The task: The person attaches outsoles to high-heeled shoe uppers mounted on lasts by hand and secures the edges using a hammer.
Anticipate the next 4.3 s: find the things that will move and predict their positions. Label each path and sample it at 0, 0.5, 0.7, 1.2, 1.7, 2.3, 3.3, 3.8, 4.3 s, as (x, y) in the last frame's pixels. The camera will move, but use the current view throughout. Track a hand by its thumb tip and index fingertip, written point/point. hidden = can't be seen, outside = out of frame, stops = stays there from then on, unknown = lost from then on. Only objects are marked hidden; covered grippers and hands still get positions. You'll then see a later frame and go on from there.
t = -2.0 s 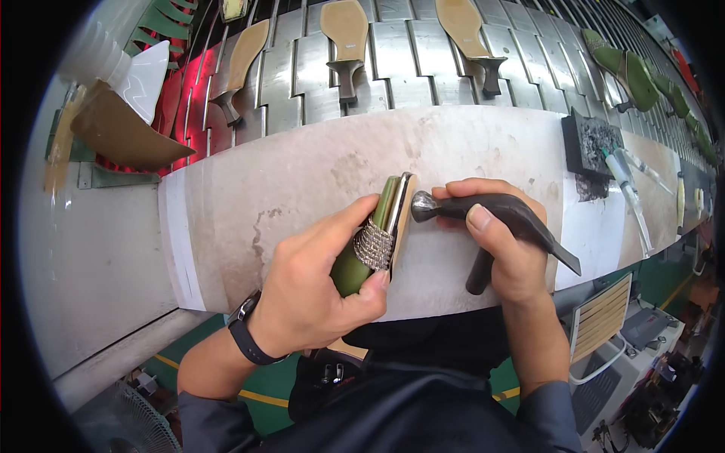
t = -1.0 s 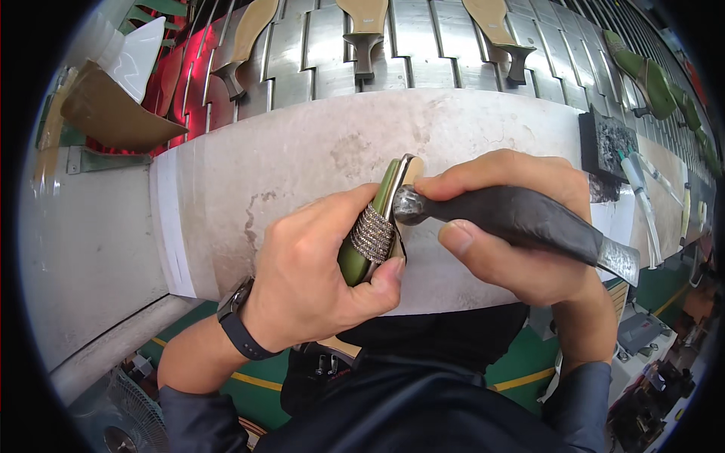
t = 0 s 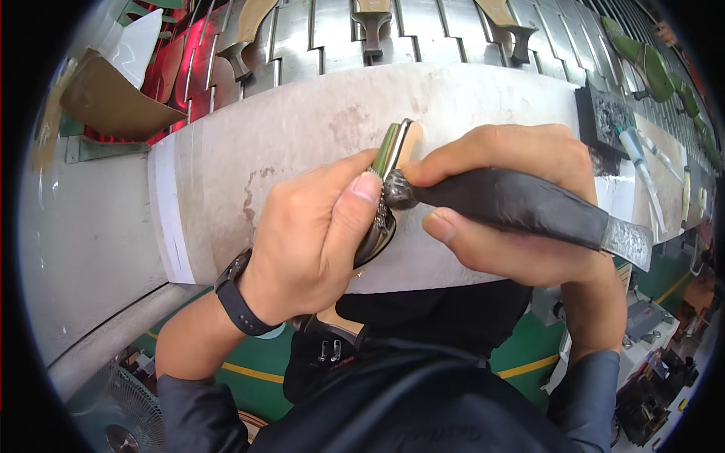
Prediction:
silver high-heeled shoe on green last: (379, 215) (373, 227) (377, 225) (383, 223) (380, 226) (365, 229) (379, 214) (369, 206) (196, 265)
black cobbler's hammer: (515, 206) (500, 245) (495, 260) (471, 305) (404, 356) (392, 357) (499, 261) (509, 161) (522, 179)
left hand: (372, 175)/(398, 159) (357, 170)/(381, 159) (367, 169)/(385, 163) (378, 167)/(379, 184) (363, 166)/(373, 145) (341, 211)/(346, 188) (388, 245)/(383, 141) (378, 248)/(373, 142) (290, 330)/(153, 43)
right hand: (447, 220)/(425, 173) (440, 248)/(425, 201) (429, 251)/(432, 212) (413, 293)/(422, 248) (363, 326)/(370, 298) (363, 336)/(360, 306) (436, 254)/(445, 211) (436, 161)/(437, 135) (490, 140)/(483, 123)

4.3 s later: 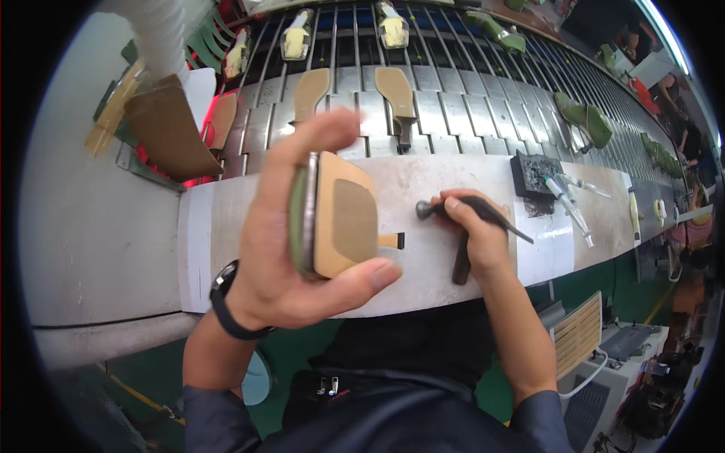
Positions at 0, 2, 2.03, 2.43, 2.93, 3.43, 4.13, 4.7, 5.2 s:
silver high-heeled shoe on green last: (338, 217) (335, 262) (336, 262) (335, 261) (335, 263) (339, 274) (337, 268) (266, 235) (426, 145)
black cobbler's hammer: (471, 221) (424, 345) (426, 352) (407, 416) (429, 316) (411, 252) (395, 224) (414, 230) (414, 238)
left hand: (375, 247)/(332, 127) (356, 315)/(349, 301) (356, 316)/(350, 300) (368, 320)/(345, 299) (356, 319)/(350, 308) (360, 327)/(354, 318) (362, 325)/(348, 313) (211, 286)/(224, 240) (322, 292)/(307, 264)
right hand: (449, 199)/(444, 191) (381, 340)/(369, 316) (380, 345)/(368, 322) (368, 396)/(361, 380) (388, 320)/(386, 292) (367, 262)/(363, 245) (354, 226)/(352, 216) (400, 252)/(399, 214) (459, 163)/(440, 147)

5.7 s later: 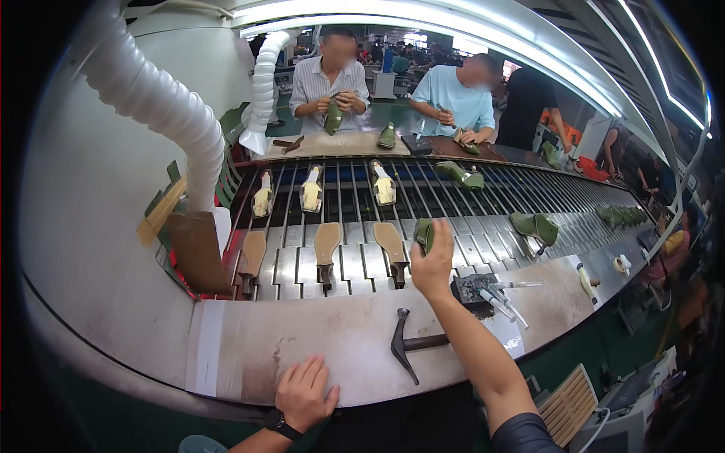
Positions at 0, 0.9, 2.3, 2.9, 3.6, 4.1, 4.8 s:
silver high-heeled shoe on green last: (425, 234) (445, 244) stops
tan outsole with heel: (391, 246) (404, 274) (353, 317) (344, 338) stops
silver shoe upper on green last: (383, 185) (383, 185) (301, 345) (299, 358) (271, 429) outside outside
left hand: (336, 383)/(327, 366) (359, 281)/(353, 258) (286, 390)/(281, 353) (280, 401)/(259, 388) (203, 426)/(204, 401) (263, 430)/(274, 420) (271, 437)/(294, 430)
right hand: (418, 242)/(437, 222) (415, 285)/(413, 288) (360, 343)/(356, 330) (339, 344)/(345, 359) (344, 426)/(301, 423) outside/(304, 425) (323, 449)/(328, 445)

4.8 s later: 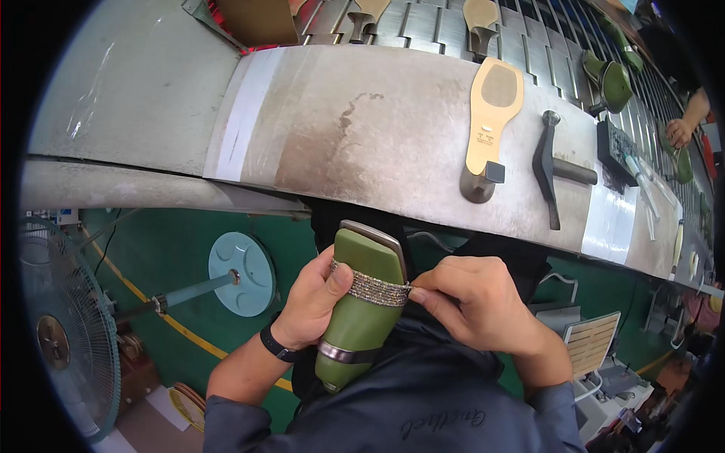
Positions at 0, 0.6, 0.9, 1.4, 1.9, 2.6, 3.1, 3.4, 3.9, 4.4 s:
tan outsole with heel: (489, 125) (489, 125) (489, 125) (489, 125) (489, 125) (489, 125) (489, 125) (489, 125) (482, 117) (480, 263)
silver shoe upper on green last: (362, 308) (361, 284) (351, 263) (353, 264) (355, 261) (357, 265) (343, 259) (293, 137) (315, 65) (329, 67)
left hand: (340, 263)/(372, 248) (322, 273)/(352, 202) (336, 278)/(339, 188) (346, 274)/(358, 204) (364, 285)/(368, 207) (357, 288)/(364, 212) (341, 282)/(360, 256) (280, 178)/(343, 88) (257, 48)/(385, 24) outside
right hand: (415, 294)/(424, 289) (358, 346)/(364, 272) (358, 329)/(388, 254) (389, 296)/(397, 268) (376, 291)/(383, 285) (374, 288)/(399, 269) (384, 321)/(385, 276) (512, 108)/(488, 111) (474, 168)/(484, 161) (484, 270)/(460, 257)

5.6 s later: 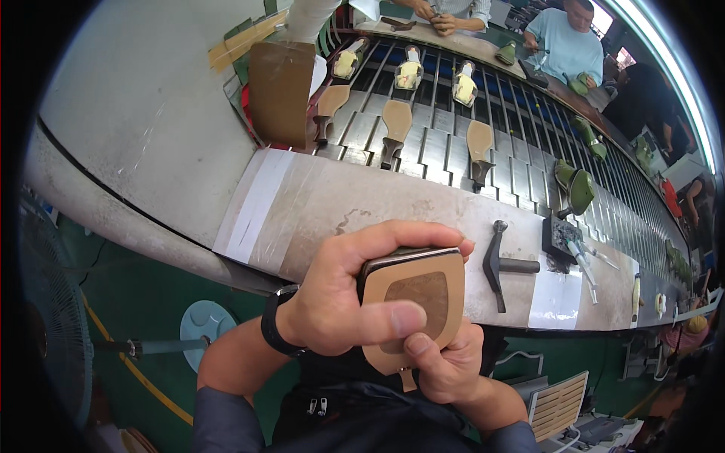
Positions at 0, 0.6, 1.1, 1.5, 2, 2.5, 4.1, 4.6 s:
tan outsole with heel: (412, 317) (442, 302) (465, 253) (461, 252) (380, 336) (311, 331) (361, 261) (387, 283)
silver shoe upper on green last: (391, 263) (422, 243) (407, 253) (402, 258) (366, 286) (332, 288) (408, 171) (365, 290)
left hand: (423, 326)/(448, 230) (420, 257)/(463, 210) (426, 169)/(465, 149) (432, 233)/(452, 149) (348, 300)/(357, 284) (288, 267)/(269, 246) (364, 139)/(424, 133) (291, 191)/(348, 198)
right hand: (405, 330)/(390, 337) (438, 317)/(412, 308) (470, 235)/(434, 243) (464, 236)/(436, 240) (372, 347)/(372, 352) (325, 343)/(347, 351) (386, 214)/(394, 186) (430, 344)/(438, 303)

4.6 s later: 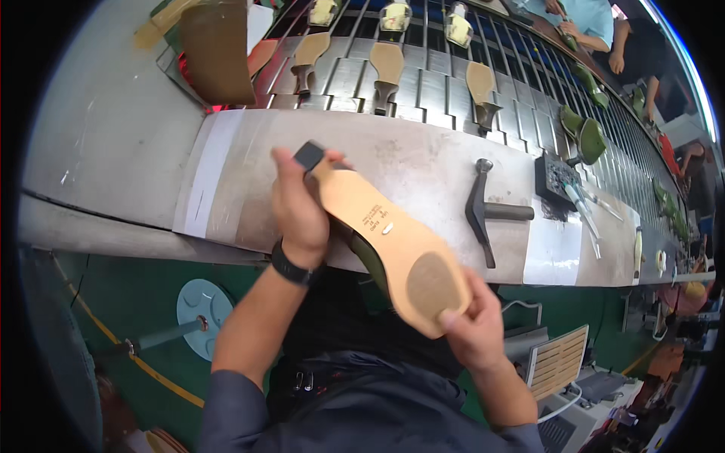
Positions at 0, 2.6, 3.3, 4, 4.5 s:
tan outsole with heel: (387, 240) (401, 226) (403, 235) (401, 236) (392, 234)
silver shoe upper on green last: (365, 251) (369, 230) (370, 236) (368, 236) (361, 232)
left hand: (269, 151)/(336, 150) (411, 108)/(419, 143) (408, 114)/(413, 141) (407, 114)/(417, 145) (370, 167)/(367, 124)
right hand: (440, 306)/(445, 259) (401, 156)/(438, 176) (386, 184)/(400, 183) (389, 195)/(406, 175) (356, 189)/(377, 180)

